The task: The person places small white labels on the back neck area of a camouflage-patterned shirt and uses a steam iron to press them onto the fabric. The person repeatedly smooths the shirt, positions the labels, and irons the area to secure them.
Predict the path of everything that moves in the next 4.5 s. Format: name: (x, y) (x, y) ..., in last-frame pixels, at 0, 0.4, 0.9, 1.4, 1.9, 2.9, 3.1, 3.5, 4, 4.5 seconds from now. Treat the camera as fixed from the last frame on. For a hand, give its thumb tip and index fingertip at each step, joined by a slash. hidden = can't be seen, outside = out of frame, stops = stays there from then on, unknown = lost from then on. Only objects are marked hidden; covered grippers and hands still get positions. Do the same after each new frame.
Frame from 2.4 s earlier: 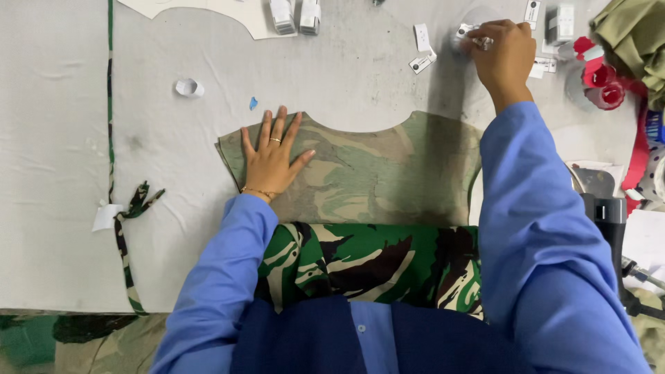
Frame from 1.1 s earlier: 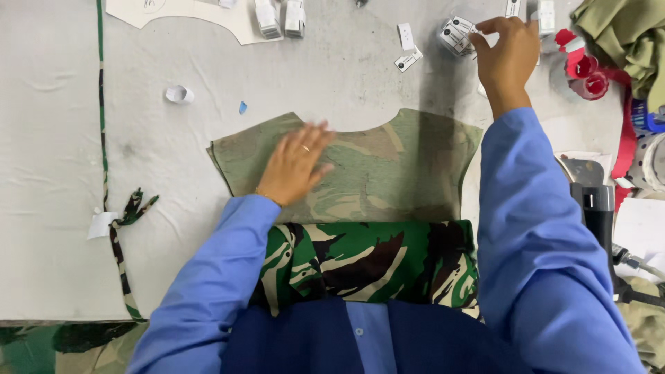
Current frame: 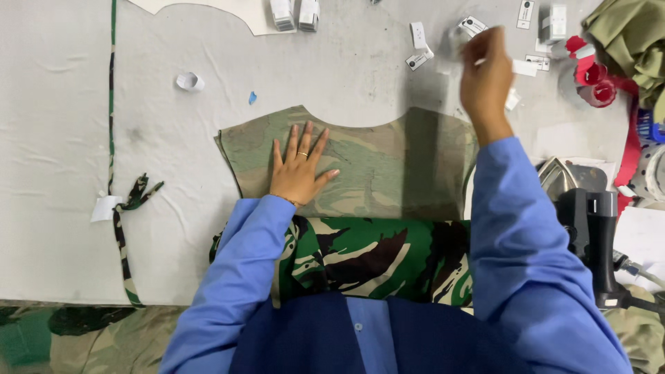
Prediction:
small white size label: hidden (397, 105) (365, 152) (356, 152) stops
left hand: (337, 170)/(325, 130) (312, 149)/(285, 115) (335, 159)/(299, 121) (342, 155)/(301, 111) (341, 157)/(302, 110) (342, 157)/(303, 111) (342, 157)/(304, 111) (331, 149)/(297, 114) (295, 153)/(259, 121) (340, 159)/(297, 111)
right hand: (472, 50)/(472, 48) (410, 103)/(410, 98) (370, 158)/(400, 147) (366, 157)/(397, 146) (367, 159)/(396, 148) (367, 158)/(396, 148) (367, 159)/(396, 148) (408, 152)/(433, 140) (500, 174)/(525, 166) (363, 157)/(388, 153)

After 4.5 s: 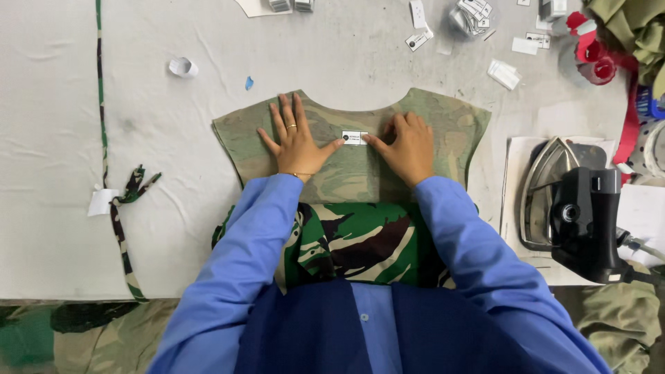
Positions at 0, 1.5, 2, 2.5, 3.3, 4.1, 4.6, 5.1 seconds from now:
black steam iron: (574, 211) (569, 206) (323, 147) (555, 198) (586, 213) stops
camouflage shirt panel: (359, 243) (359, 243) (359, 243) (359, 243) (354, 195) (359, 158) stops
left hand: (341, 144)/(296, 96) (254, 128)/(232, 102) (235, 127)/(218, 108) (286, 186)/(272, 151) (302, 220)/(300, 183) (285, 92)/(281, 93) (283, 92)/(271, 91) (312, 127)/(294, 86)
right hand: (365, 141)/(390, 136) (586, 170)/(616, 174) (290, 157)/(298, 125) (557, 147)/(583, 142) (446, 206)/(433, 196) (471, 126)/(478, 110) (459, 102)/(476, 100) (440, 68)/(449, 47)

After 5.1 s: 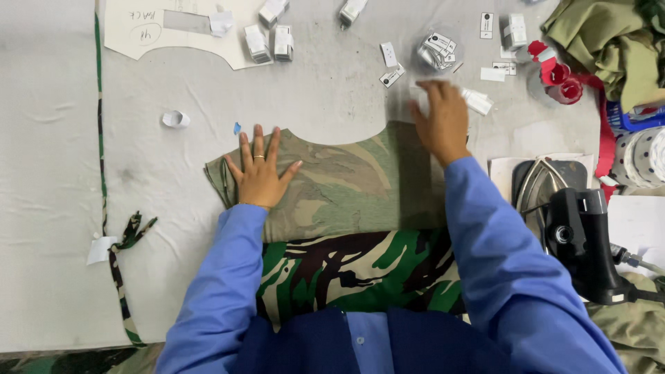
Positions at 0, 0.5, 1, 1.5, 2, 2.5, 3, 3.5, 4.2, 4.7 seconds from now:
black steam iron: (566, 231) (566, 231) (566, 231) (566, 231) (566, 231) (566, 231) (566, 231) (451, 189) (507, 197) (567, 225)
small white size label: hidden hidden (366, 125) (345, 170) stops
left hand: (297, 165)/(277, 129) (299, 161)/(274, 126) (314, 166)/(300, 137) (335, 172)/(293, 135) (332, 173)/(290, 132) (332, 173)/(291, 132) (286, 161)/(257, 136) (248, 166)/(225, 146) (236, 167)/(212, 153) (342, 270)/(341, 248)
right hand: (412, 103)/(418, 85) (439, 46)/(445, 32) (379, 133)/(378, 130) (355, 170)/(375, 160) (352, 171)/(375, 164) (352, 171)/(375, 164) (521, 162)/(557, 149) (433, 179)/(442, 168) (496, 157)/(516, 149) (421, 248)/(439, 224)

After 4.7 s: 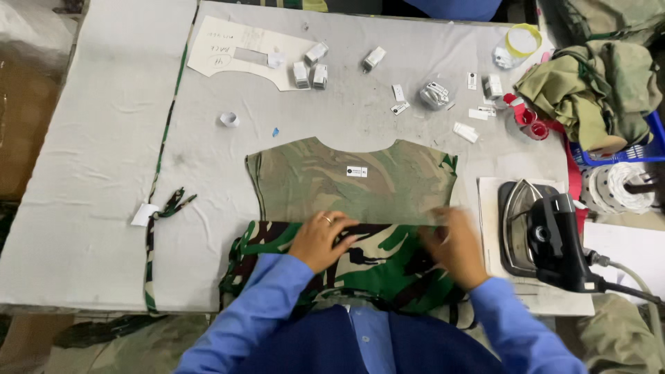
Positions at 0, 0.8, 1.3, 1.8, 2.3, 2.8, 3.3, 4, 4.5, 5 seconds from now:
camouflage shirt panel: (369, 258) (357, 254) (358, 261) (357, 192) (357, 195) stops
left hand: (356, 239)/(356, 223) (362, 281)/(365, 269) (336, 262)/(346, 257) (300, 164)/(289, 162) (309, 136)/(305, 134) (321, 139)/(325, 118) (319, 151)/(300, 127) (341, 184)/(336, 155) (343, 183)/(332, 154) unknown
right hand: (423, 232)/(437, 213) (382, 285)/(385, 279) (388, 262)/(390, 258) (425, 167)/(434, 163) (422, 145)/(421, 141) (406, 154)/(409, 140) (429, 90)/(432, 93) (358, 186)/(356, 167) (365, 180)/(362, 171) (365, 174)/(363, 174)

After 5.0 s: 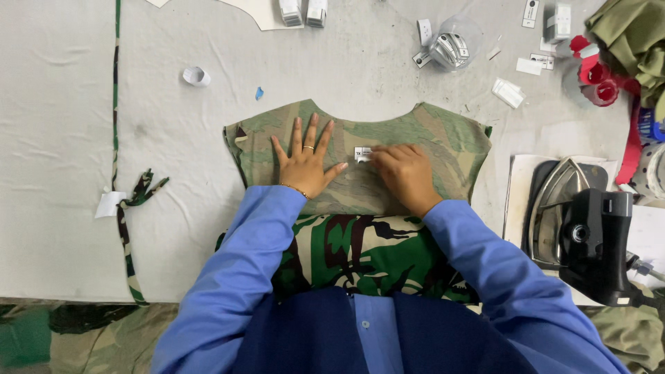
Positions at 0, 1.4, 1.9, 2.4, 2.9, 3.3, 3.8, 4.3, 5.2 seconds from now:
black steam iron: (581, 231) (581, 231) (581, 231) (581, 231) (581, 231) (570, 221) (337, 156) (571, 215) (583, 219)
camouflage shirt panel: (364, 255) (364, 255) (364, 255) (364, 255) (364, 255) (364, 255) (364, 255) (364, 255) (357, 242)
right hand: (373, 159)/(370, 157) (372, 156)/(376, 149) (375, 152)/(394, 144) (373, 152)/(395, 144) (407, 153)/(425, 139) (583, 187)/(603, 183) (300, 166)/(298, 137) (596, 167)/(614, 168) (381, 287)/(380, 285)

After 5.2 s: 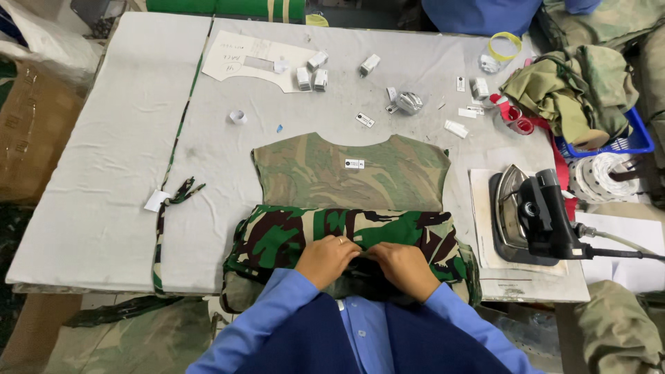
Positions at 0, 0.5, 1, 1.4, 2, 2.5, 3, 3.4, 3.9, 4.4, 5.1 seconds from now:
black steam iron: (534, 213) (534, 213) (534, 213) (534, 213) (534, 213) (534, 213) (534, 213) (534, 213) (534, 213) (532, 207) (335, 159)
small white size label: (365, 119) (365, 119) (365, 119) (365, 119) (365, 119) (362, 119) (356, 163) (354, 159) (354, 159) (354, 158) hidden
camouflage shirt panel: (353, 237) (355, 255) (357, 189) (355, 199) stops
left hand: (357, 252)/(357, 250) (301, 242)/(311, 239) (314, 138)/(304, 136) (308, 129)/(302, 129) (339, 196)/(340, 162) (311, 155)/(296, 131) (341, 161)/(317, 136) (347, 158)/(320, 128) (344, 160)/(320, 128) (295, 146)/(276, 130) (268, 148)/(261, 134)
right hand: (373, 257)/(373, 257) (416, 256)/(413, 250) (404, 147)/(416, 143) (412, 140)/(413, 135) (399, 154)/(406, 131) (366, 121)/(370, 120) (364, 164)/(379, 154) (363, 160)/(379, 156) (364, 159)/(378, 155) (529, 175)/(545, 159) (306, 150)/(311, 132)

